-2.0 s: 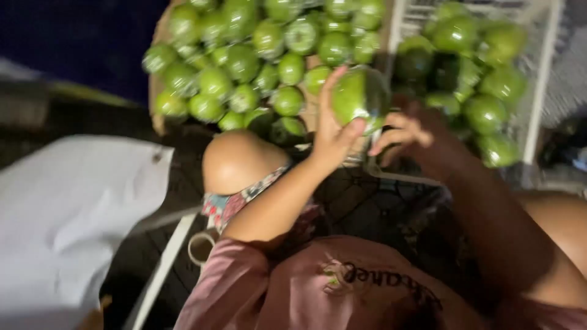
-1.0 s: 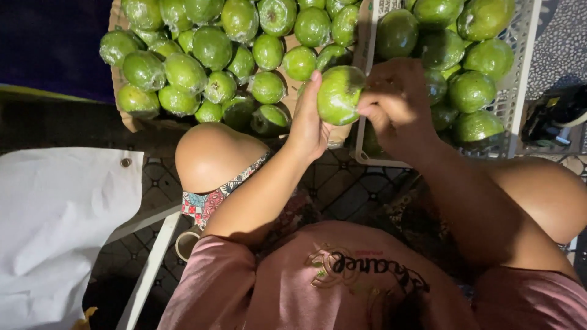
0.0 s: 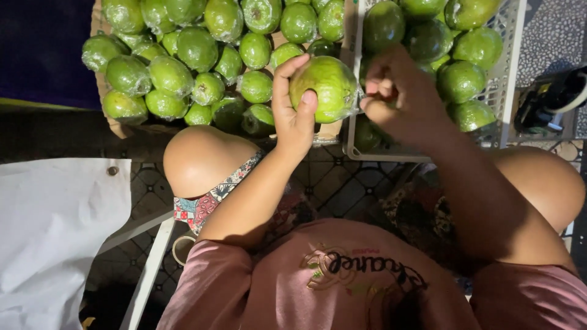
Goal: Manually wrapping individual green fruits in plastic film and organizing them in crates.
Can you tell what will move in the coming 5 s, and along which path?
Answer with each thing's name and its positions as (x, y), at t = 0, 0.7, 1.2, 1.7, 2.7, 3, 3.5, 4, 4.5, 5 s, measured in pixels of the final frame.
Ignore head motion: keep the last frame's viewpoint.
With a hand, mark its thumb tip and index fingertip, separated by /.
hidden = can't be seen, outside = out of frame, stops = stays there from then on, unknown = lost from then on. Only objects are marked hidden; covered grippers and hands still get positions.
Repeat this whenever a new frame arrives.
large green fruit with a brown patch: (324, 89) (323, 78) (318, 80) (323, 81) (330, 87) (335, 94) (352, 111) (356, 157) (332, 117) (347, 110)
left hand: (309, 94)/(305, 60) (307, 80)/(300, 51) (305, 84)/(297, 53) (290, 73)/(309, 51) (302, 67)/(322, 67) (308, 72)/(336, 77) (332, 84)/(356, 94) (364, 144)/(363, 151) (317, 79)/(336, 85) (321, 77)/(331, 71)
right hand: (366, 104)/(372, 81) (392, 72)/(366, 73) (360, 86)/(363, 83) (389, 73)/(398, 60) (353, 87)/(372, 94) (361, 114)/(366, 46) (367, 79)/(361, 89) (339, 128)/(351, 133) (315, 151)/(319, 82) (341, 146)/(342, 75)

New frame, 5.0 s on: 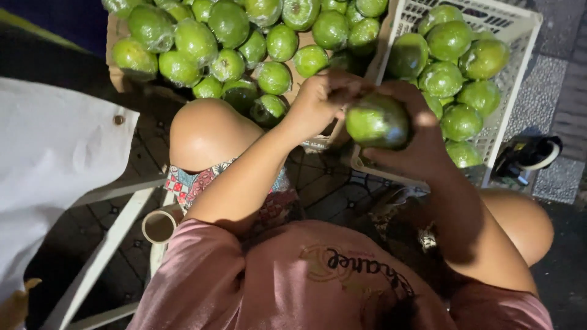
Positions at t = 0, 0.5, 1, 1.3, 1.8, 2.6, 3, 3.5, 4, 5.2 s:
large green fruit with a brown patch: (377, 120) (363, 105) (368, 119) (364, 122) (374, 113) (359, 113) (358, 113) (378, 118) (378, 118) (348, 92)
left hand: (360, 84)/(369, 81) (337, 78)/(344, 88) (345, 88)/(355, 106) (359, 103)/(345, 102) (361, 93)/(363, 87) (347, 103)/(367, 99) (343, 102)/(360, 99) (361, 96)/(387, 113) (363, 95)/(386, 113) (343, 91)/(353, 74)
right hand: (366, 151)/(384, 86) (396, 107)/(363, 84) (397, 114)/(362, 100) (391, 119)/(359, 105) (406, 111)/(373, 92) outside (542, 182)/(534, 184) (535, 177)/(528, 179) (524, 188)/(521, 188) (515, 91)/(508, 90)

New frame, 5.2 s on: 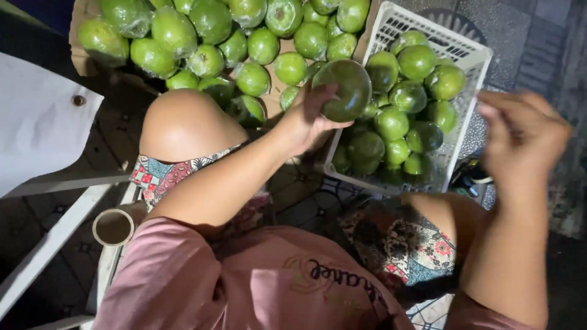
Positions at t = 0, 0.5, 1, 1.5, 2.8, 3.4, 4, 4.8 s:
large green fruit with a brown patch: (341, 90) (319, 77) (305, 65) (300, 59) (302, 57) (306, 69) (302, 70) (446, 81)
left hand: (338, 87)/(346, 74) (312, 82)/(308, 57) (310, 74)/(294, 42) (309, 73)/(286, 37) (318, 87)/(271, 33) (295, 90)/(282, 40) (270, 68)/(282, 44) (330, 97)/(334, 82)
right hand: (486, 102)/(480, 100) (324, 116)/(325, 94) (332, 84)/(341, 53) (316, 85)/(323, 59) (327, 87)/(336, 72) (305, 104)/(330, 43) (313, 89)/(319, 41) (431, 95)/(462, 75)

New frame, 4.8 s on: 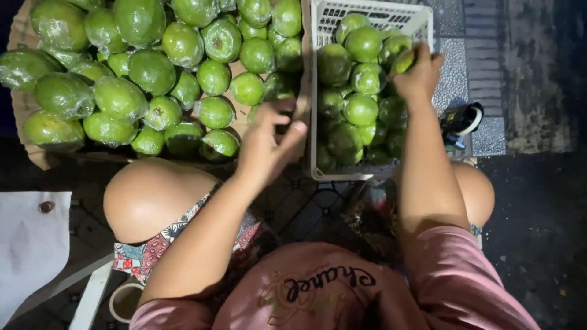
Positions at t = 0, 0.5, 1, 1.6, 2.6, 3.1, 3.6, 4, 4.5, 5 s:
large green fruit with a brown patch: (402, 59) (399, 81) stops
light green fruit in plastic film: (119, 98) (119, 98) (119, 98) (133, 95) (303, 137) (278, 119) (278, 140) (279, 146) (265, 142) (262, 142)
left hand: (296, 120)/(295, 103) (334, 221)/(330, 197) (341, 217)/(344, 213) (342, 228)/(344, 211) (282, 121)/(310, 135) (252, 114)/(287, 112) (246, 113)/(280, 113) (249, 134)/(283, 119) (235, 134)/(277, 122) (238, 133)/(264, 119)
right hand: (392, 75)/(414, 48) (337, 63)/(350, 32) (168, 71)/(147, 36) (136, 122)/(112, 78) (306, 157)/(321, 114) (301, 122)/(306, 124) (309, 143)/(296, 130) (321, 153)/(320, 145) (284, 156)/(297, 160) (318, 157)/(319, 155)

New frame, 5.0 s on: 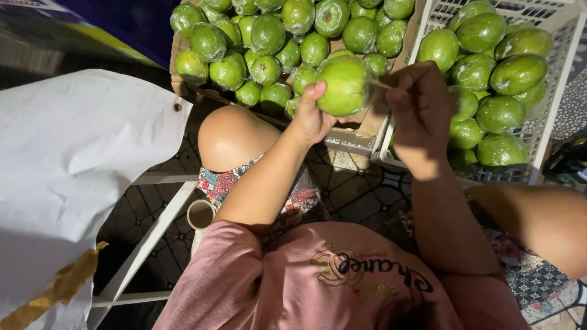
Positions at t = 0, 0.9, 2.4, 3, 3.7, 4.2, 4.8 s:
light green fruit in plastic film: (343, 85) (341, 90) (328, 76) (342, 87) (339, 89) (343, 89) (330, 85)
left hand: (324, 79)/(351, 75) (326, 100)/(341, 66) (321, 86)/(321, 54) (337, 99)/(338, 67) (331, 102)/(337, 65) (339, 100)/(340, 68) (315, 99)/(328, 59)
right hand: (394, 87)/(395, 95) (404, 84)/(396, 93) (415, 65)/(413, 77) (372, 98)/(383, 96) (383, 98)/(381, 86) (396, 83)/(389, 99) (426, 75)/(429, 83)

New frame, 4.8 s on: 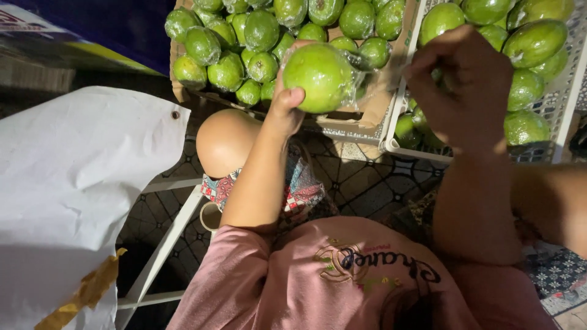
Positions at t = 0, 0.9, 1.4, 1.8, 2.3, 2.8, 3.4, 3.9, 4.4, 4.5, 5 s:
light green fruit in plastic film: (317, 78) (324, 80) (337, 81) (361, 97) (375, 125) (343, 93) (353, 98) (329, 91) (333, 97) (339, 97) (352, 84)
left hand: (303, 93)/(315, 50) (306, 87)/(323, 55) (314, 81)/(339, 64) (342, 78)/(371, 85) (385, 115)/(385, 112) (318, 66)/(334, 72) (313, 83)/(333, 72) (287, 62)/(301, 71) (300, 89)/(310, 91) (309, 94)/(317, 94) (321, 85)/(322, 78)
right hand: (417, 56)/(421, 65) (394, 69)/(402, 66) (359, 111)/(371, 81) (392, 63)/(379, 78) (361, 96)/(371, 101) (322, 120)/(325, 75) (376, 76)/(349, 71) (330, 120)/(345, 58) (352, 107)/(342, 55) (367, 90)/(341, 59) (374, 85)/(363, 52)

